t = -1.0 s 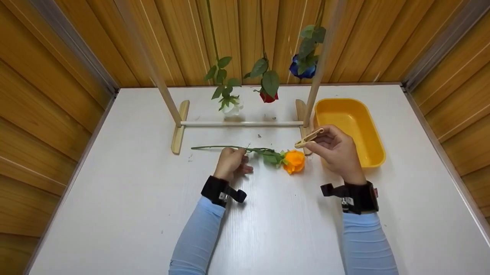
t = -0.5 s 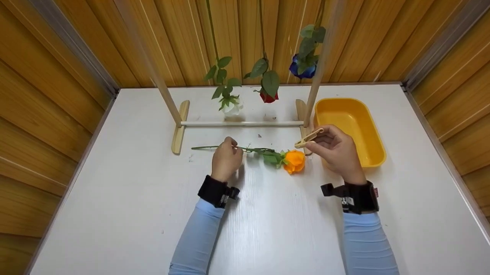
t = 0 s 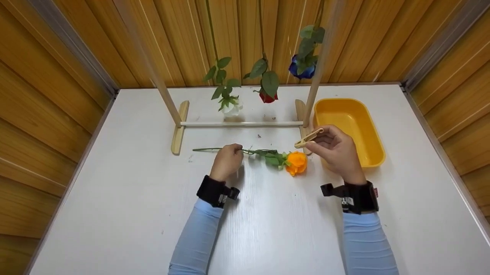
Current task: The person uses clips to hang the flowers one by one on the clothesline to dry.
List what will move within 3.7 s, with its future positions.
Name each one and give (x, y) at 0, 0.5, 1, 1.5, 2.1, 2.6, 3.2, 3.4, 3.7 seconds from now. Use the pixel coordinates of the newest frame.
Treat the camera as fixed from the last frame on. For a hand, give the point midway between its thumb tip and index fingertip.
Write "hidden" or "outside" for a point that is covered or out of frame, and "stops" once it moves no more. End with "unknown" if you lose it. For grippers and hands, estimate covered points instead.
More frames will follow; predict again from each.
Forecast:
orange rose with green stem: (262, 153) (264, 154) (263, 154) (258, 149) (245, 143) (235, 146) (224, 136) (218, 128) hidden
wooden clothespin: (309, 138) (309, 138) (308, 138) (309, 138) (310, 138) (309, 137) (306, 115) (304, 103) hidden
left hand: (246, 151) (239, 150) (231, 151) (228, 136) (220, 127) (214, 124) (217, 111) (217, 106) unknown
right hand: (314, 142) (313, 142) (313, 143) (314, 143) (314, 142) (315, 141) (311, 120) (307, 108) unknown

